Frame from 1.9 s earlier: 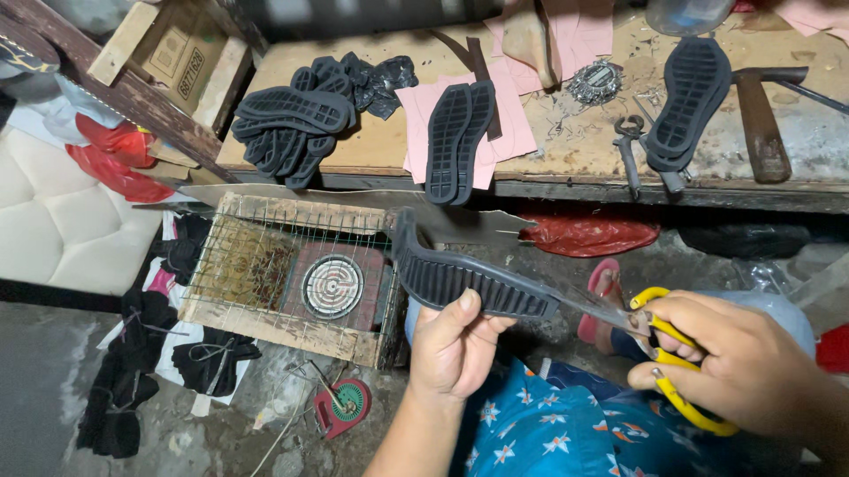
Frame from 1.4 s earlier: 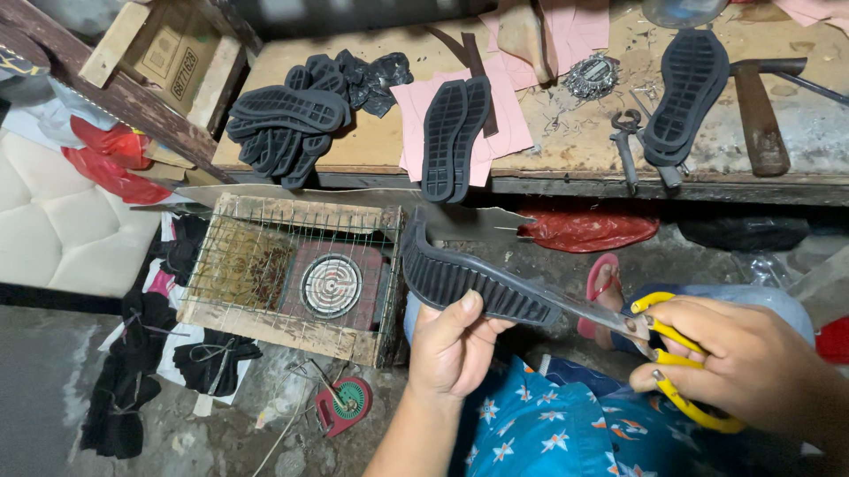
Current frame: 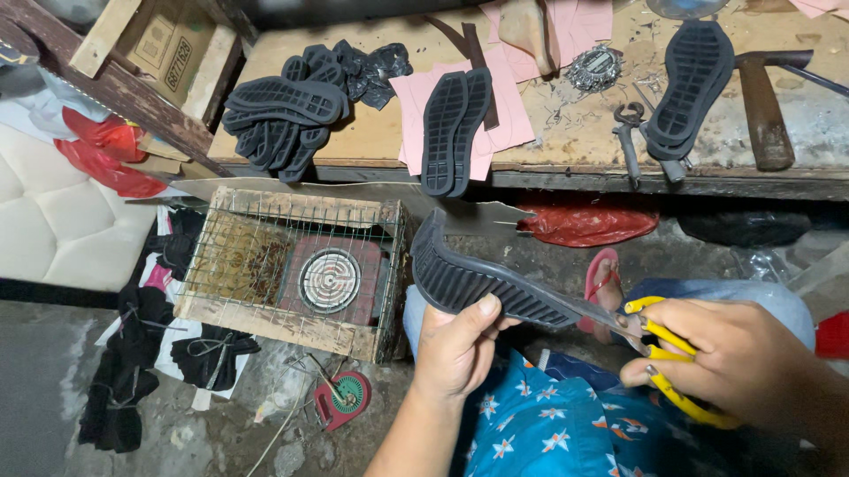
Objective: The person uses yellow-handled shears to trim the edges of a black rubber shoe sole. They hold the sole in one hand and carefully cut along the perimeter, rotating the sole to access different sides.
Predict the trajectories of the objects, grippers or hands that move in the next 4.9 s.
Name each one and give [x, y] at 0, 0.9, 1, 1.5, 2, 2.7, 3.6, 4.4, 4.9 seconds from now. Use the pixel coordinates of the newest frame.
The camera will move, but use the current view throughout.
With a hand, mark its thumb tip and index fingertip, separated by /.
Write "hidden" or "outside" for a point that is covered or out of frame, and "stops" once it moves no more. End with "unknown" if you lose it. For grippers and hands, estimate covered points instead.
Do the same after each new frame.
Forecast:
black rubber shoe sole: [472, 284] [483, 287] [475, 282] [473, 287] [475, 290] [475, 290] [473, 286] [481, 291] [497, 318]
yellow-handled shears: [637, 334] [636, 333] [636, 332] [626, 339] [624, 341] [619, 340] [615, 339] [612, 347] [624, 304]
left hand: [491, 300]/[494, 255] [501, 323]/[468, 242] [484, 315]/[463, 244] [473, 296]/[454, 243] [477, 301]/[458, 247] [493, 312]/[480, 261] [490, 308]/[492, 287] [496, 309]/[502, 287] [455, 279]/[457, 251]
right hand: [649, 396]/[632, 354] [648, 386]/[641, 338] [647, 381]/[644, 337] [622, 392]/[619, 326] [628, 401]/[620, 360] [624, 397]/[616, 327] [617, 396]/[616, 337] [608, 385]/[604, 337] [606, 339]/[603, 308]

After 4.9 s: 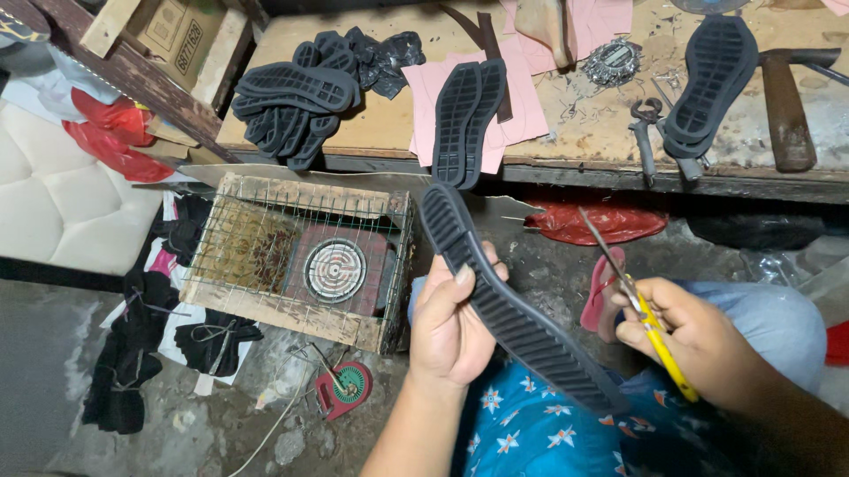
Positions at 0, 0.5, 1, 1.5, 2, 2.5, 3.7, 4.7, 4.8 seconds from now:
black rubber shoe sole: [511, 311] [531, 324] [539, 325] [548, 333] [554, 335] [558, 344] [551, 343] [533, 325] [533, 324]
yellow-handled shears: [637, 302] [595, 332] [600, 336] [596, 324] [599, 330] [598, 321] [604, 313] [596, 337] [597, 338]
left hand: [469, 270]/[472, 242] [515, 295]/[521, 271] [522, 298]/[525, 273] [533, 308]/[540, 270] [540, 310]/[549, 275] [553, 320]/[561, 281] [527, 297]/[533, 270] [508, 295]/[496, 269] [509, 296]/[501, 269]
right hand: [616, 337]/[615, 306] [598, 367]/[596, 314] [605, 370]/[602, 328] [589, 363]/[593, 304] [598, 364]/[600, 321] [592, 352]/[597, 301] [586, 341]/[607, 310] [595, 370]/[595, 326] [595, 371]/[593, 326]

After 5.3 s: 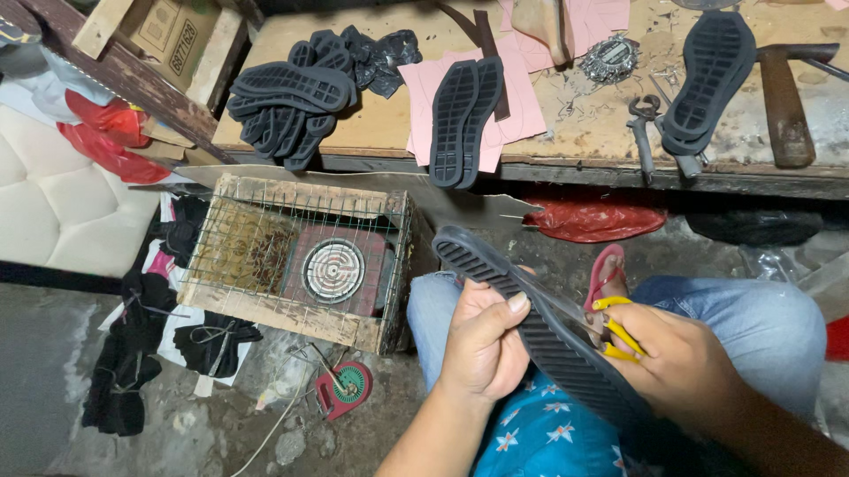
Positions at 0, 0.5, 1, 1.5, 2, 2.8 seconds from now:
black rubber shoe sole: [541, 325] [521, 294] [529, 307] [511, 319] [518, 322] [542, 266]
yellow-handled shears: [597, 331] [638, 287] [629, 314] [600, 315] [605, 320] [718, 241]
left hand: [522, 301]/[515, 269] [500, 288]/[513, 261] [500, 300]/[512, 255] [436, 236]/[490, 192] [427, 243]/[506, 208] [519, 291]/[564, 268]
right hand: [598, 366]/[599, 320] [616, 315]/[636, 284] [613, 346]/[626, 307] [574, 366]/[562, 333] [574, 366]/[579, 334] [674, 278]/[730, 223]

